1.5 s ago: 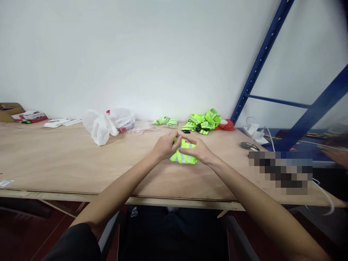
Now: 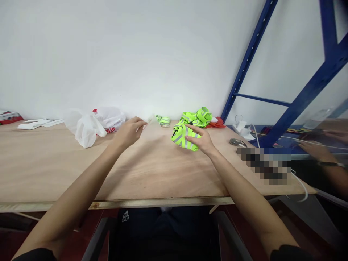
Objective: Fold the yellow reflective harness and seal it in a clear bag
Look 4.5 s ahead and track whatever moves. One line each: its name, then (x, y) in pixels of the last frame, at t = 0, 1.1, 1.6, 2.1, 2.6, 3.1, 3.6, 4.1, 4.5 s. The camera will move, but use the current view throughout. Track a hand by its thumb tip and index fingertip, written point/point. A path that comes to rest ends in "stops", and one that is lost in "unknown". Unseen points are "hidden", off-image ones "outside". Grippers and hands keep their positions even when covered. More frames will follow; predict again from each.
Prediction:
folded yellow reflective harness: (186, 137) (178, 147) (177, 151) (179, 151) (180, 153) (184, 143) (180, 149) (181, 144) (182, 142)
clear zip bag: (149, 125) (152, 135) (149, 134) (145, 137) (153, 136) (164, 128) (167, 120) (163, 118) (168, 119)
left hand: (143, 126)/(148, 125) (162, 141)/(165, 133) (165, 138)/(169, 138) (168, 143)/(172, 143) (169, 146)/(173, 144) (164, 139)/(172, 145) (171, 129)/(175, 115) (174, 135)/(174, 120) (183, 137)/(176, 128)
right hand: (184, 136)/(184, 125) (175, 144)/(175, 133) (173, 147)/(173, 140) (176, 145)/(175, 138) (179, 148)/(174, 138) (187, 139)/(184, 130) (182, 144)/(176, 134) (183, 139)/(181, 131) (185, 137)/(186, 131)

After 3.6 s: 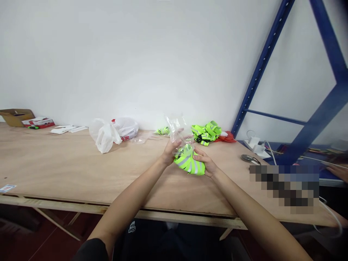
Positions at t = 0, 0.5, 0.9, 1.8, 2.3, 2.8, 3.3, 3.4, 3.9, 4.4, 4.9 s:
folded yellow reflective harness: (189, 161) (191, 156) (191, 154) (191, 153) (184, 146) (183, 147) (183, 146) (181, 144) (181, 144) (179, 142) (177, 138)
clear zip bag: (178, 133) (175, 130) (179, 132) (179, 142) (178, 135) (173, 137) (176, 138) (174, 137) (176, 138) stops
left hand: (183, 141)/(186, 128) (185, 147)/(185, 133) (193, 149)/(187, 140) (196, 154)/(191, 147) (190, 148)/(182, 140) (184, 143)/(178, 139) (188, 146)/(181, 141) (186, 144)/(179, 140) (190, 149)/(183, 143) (191, 150)/(186, 146) (189, 150)/(188, 148)
right hand: (192, 156)/(186, 146) (193, 151)/(191, 143) (195, 149)/(196, 144) (196, 147)/(199, 143) (190, 150)/(187, 147) (187, 152)/(190, 146) (189, 150)/(188, 147) (189, 152)/(186, 147) (188, 153)/(187, 150) (188, 154)/(188, 153) (186, 158)/(184, 150)

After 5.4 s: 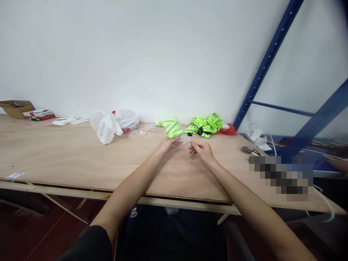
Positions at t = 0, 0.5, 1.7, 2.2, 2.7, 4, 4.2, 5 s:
folded yellow reflective harness: (172, 128) (186, 136) (191, 161) (191, 161) (191, 161) (190, 168) stops
clear zip bag: (175, 130) (186, 139) (191, 158) (191, 158) (191, 158) (190, 166) (190, 166) (189, 169)
left hand: (181, 137)/(179, 136) (185, 142)/(186, 144) (182, 139)/(179, 142) (180, 141)/(177, 143) (181, 141)/(177, 143) (185, 148)/(181, 148) (186, 147)/(183, 149) (189, 149)/(186, 151)
right hand: (190, 141)/(190, 149) (190, 148)/(183, 141) (198, 136)/(198, 139) (198, 137)/(198, 140) (199, 137)/(199, 140) (190, 146)/(190, 148) (189, 146)/(190, 148) (186, 150)/(186, 150)

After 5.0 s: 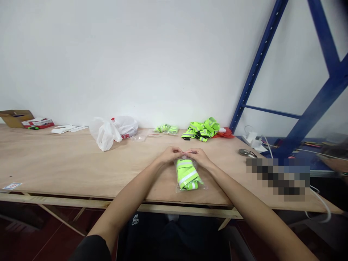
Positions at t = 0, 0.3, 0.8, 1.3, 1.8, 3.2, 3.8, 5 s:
folded yellow reflective harness: (188, 175) (187, 175) (187, 175) (187, 174) (185, 163) (177, 129) stops
clear zip bag: (188, 173) (188, 173) (188, 173) (187, 173) (185, 160) (177, 129) stops
loose yellow reflective harness with black buckles: (206, 129) (206, 129) (206, 129) (206, 129) (206, 129) (205, 130) (173, 152) (173, 148)
left hand: (186, 154)/(184, 156) (187, 154)/(184, 156) (186, 155)/(183, 156) (184, 156)/(183, 156) (175, 142)/(175, 143) (167, 145)/(166, 146) (170, 143)/(170, 145) (153, 151)/(151, 146)
right hand: (184, 154)/(184, 154) (184, 154)/(184, 155) (185, 154)/(186, 154) (185, 155)/(186, 156) (182, 143)/(185, 145) (201, 138)/(201, 139) (161, 176)/(160, 177) (217, 153)/(214, 149)

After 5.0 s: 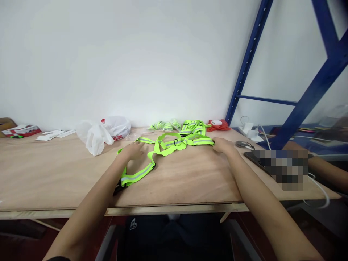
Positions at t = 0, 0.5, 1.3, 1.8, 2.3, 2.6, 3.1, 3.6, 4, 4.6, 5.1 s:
loose yellow reflective harness with black buckles: (169, 145) (166, 146) (165, 155) (164, 159) (163, 158) (163, 157) (163, 158) (165, 158) stops
left hand: (147, 151)/(146, 146) (148, 190)/(143, 171) (158, 185)/(159, 169) (154, 188)/(154, 176) (154, 187)/(153, 176) (154, 187)/(153, 175) (154, 187)/(153, 176) (154, 186)/(153, 176) (155, 186)/(154, 176) (153, 186)/(153, 176) (191, 201)/(195, 186)
right hand: (214, 146)/(211, 143) (201, 149)/(195, 143) (197, 158)/(187, 149) (196, 165)/(196, 164) (200, 159)/(201, 158) (201, 158)/(204, 155) (199, 167)/(200, 163) (204, 166)/(208, 165) (212, 165)/(213, 166) (241, 185)/(231, 173) (243, 186)/(241, 181)

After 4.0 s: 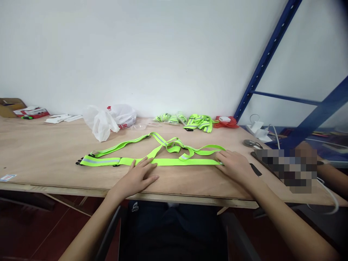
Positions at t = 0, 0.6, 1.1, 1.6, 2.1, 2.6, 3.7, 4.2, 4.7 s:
left hand: (159, 176)/(158, 166) (157, 176)/(157, 167) (195, 193)/(199, 179) (245, 204)/(236, 176) (244, 203)/(235, 177) (240, 203)/(236, 180) (238, 205)/(233, 180) (238, 206)/(233, 178) (229, 201)/(233, 186)
right hand: (216, 161)/(218, 163) (245, 183)/(236, 170) (247, 184)/(245, 180) (251, 179)/(255, 181) (255, 168)/(257, 173) (254, 167)/(250, 166) (257, 165)/(264, 164) (264, 162)/(270, 168) (257, 166)/(262, 156)

